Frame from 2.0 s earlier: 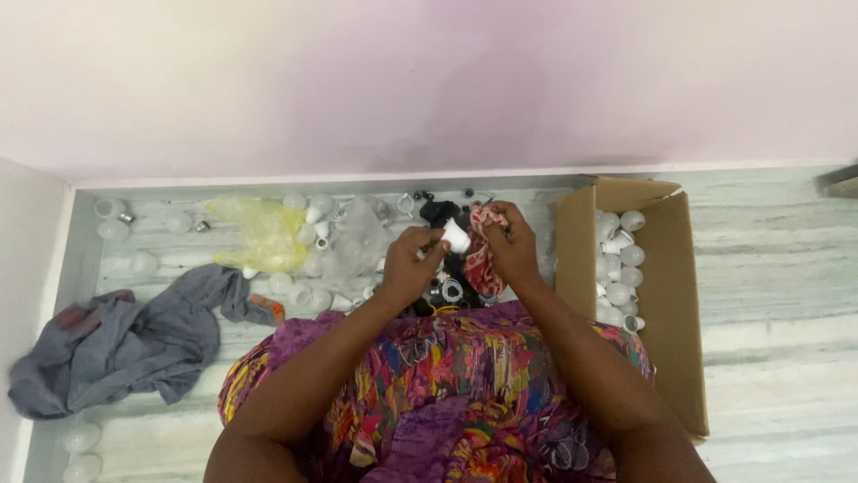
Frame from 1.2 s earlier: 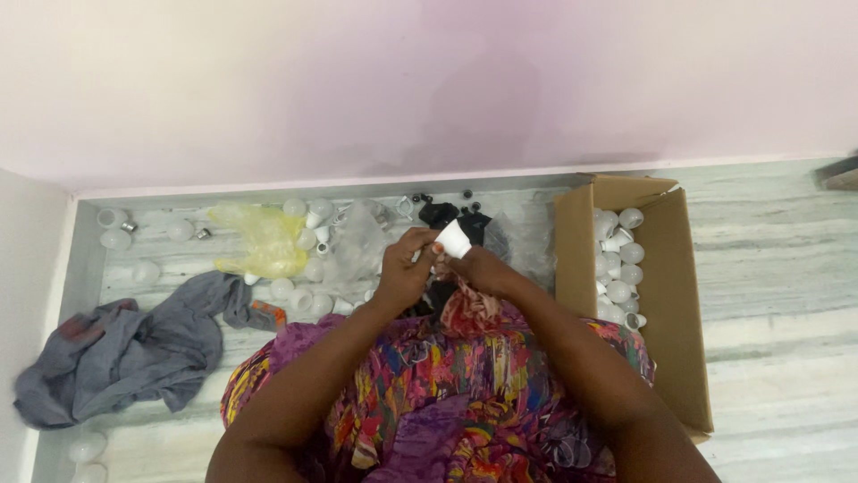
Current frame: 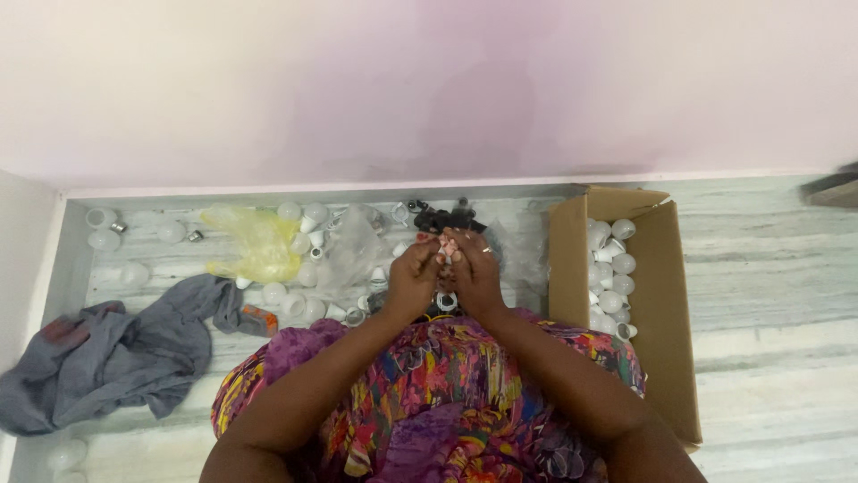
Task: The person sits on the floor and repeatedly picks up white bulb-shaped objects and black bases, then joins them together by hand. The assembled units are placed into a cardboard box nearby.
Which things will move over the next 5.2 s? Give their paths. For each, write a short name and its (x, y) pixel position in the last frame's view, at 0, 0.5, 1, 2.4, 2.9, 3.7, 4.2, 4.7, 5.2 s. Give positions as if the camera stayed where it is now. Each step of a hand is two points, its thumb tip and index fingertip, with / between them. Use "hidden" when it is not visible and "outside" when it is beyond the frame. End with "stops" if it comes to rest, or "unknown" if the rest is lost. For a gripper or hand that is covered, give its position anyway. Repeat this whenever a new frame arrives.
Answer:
white plastic bulb housing: hidden hidden (443, 246) (435, 265) (460, 262) (607, 259) hidden hidden hidden
pink and red patterned cloth: (448, 251) (447, 255) (467, 267) (461, 226) (464, 304) (436, 304) (431, 315) (431, 312) (435, 308)
left hand: (441, 256)/(447, 247) (447, 259)/(454, 257) (436, 254)/(443, 247) (431, 245)/(436, 262) (450, 274)/(458, 245) (526, 225)/(520, 197) (399, 273)/(391, 261) (404, 271)/(394, 263) (400, 264)/(393, 265)
right hand: (457, 251)/(450, 231) (456, 260)/(453, 236) (467, 253)/(475, 242) (447, 268)/(450, 255) (451, 264)/(447, 254) (434, 315)/(435, 300) (429, 316)/(437, 308) (431, 315)/(439, 307) (435, 309)/(440, 300)

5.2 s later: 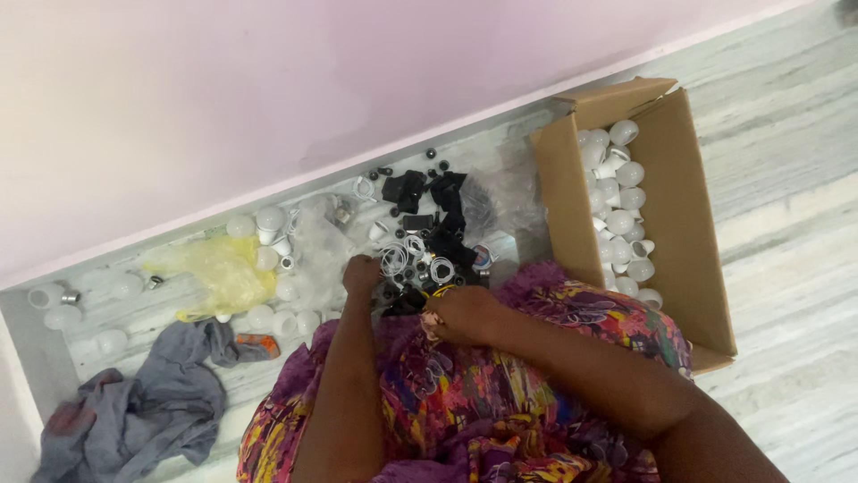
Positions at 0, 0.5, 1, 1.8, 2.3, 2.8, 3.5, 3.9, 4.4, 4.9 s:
pink and red patterned cloth: (432, 325) (468, 212) (390, 293) (414, 249) (429, 298) (423, 311) (437, 294) (434, 278) (445, 328) (428, 290)
white plastic bulb housing: hidden (388, 247) (394, 257) (406, 279) (414, 285) (406, 279) (415, 283) (391, 285) (423, 303) (414, 303)
left hand: (381, 256)/(374, 257) (387, 251)/(390, 240) (388, 280)/(371, 242) (398, 295)/(392, 280) (404, 300)/(408, 283) (390, 280)/(402, 275) (408, 297)/(407, 267) (376, 265)/(400, 289) (422, 315)/(411, 285) (403, 283)/(406, 297)
right hand: (431, 328)/(435, 311) (472, 219)/(480, 189) (405, 295)/(403, 267) (417, 261)/(417, 240) (425, 249)/(409, 243) (429, 271)/(408, 252) (443, 258)/(428, 258) (415, 326)/(413, 323) (421, 281)/(414, 272) (420, 304)/(424, 287)

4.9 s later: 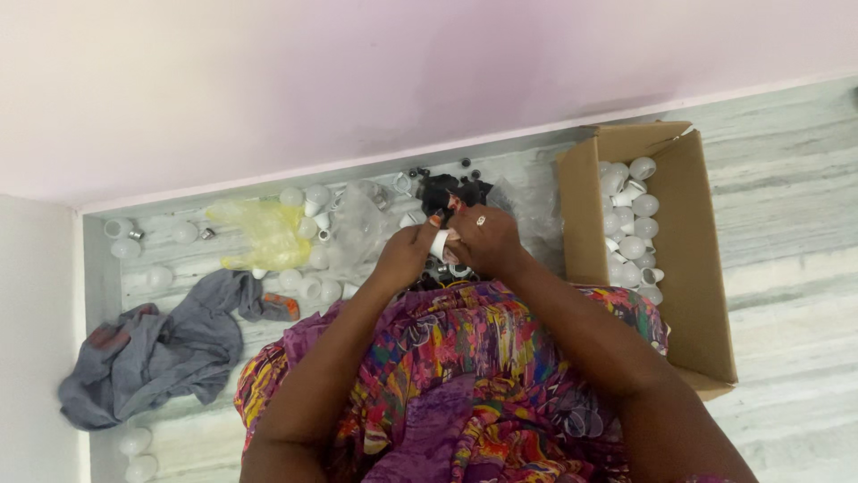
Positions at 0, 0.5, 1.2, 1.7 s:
pink and red patterned cloth: (454, 228) (462, 228) (439, 258) (471, 209)
white plastic bulb housing: (440, 244) (413, 208) (426, 223) (417, 208)
left hand: (435, 220)/(434, 242) (401, 206)/(414, 198) (426, 219)/(421, 216) (403, 207)/(412, 198)
right hand: (445, 239)/(452, 225) (469, 204)/(471, 199) (446, 244)/(433, 234) (492, 199)/(485, 186)

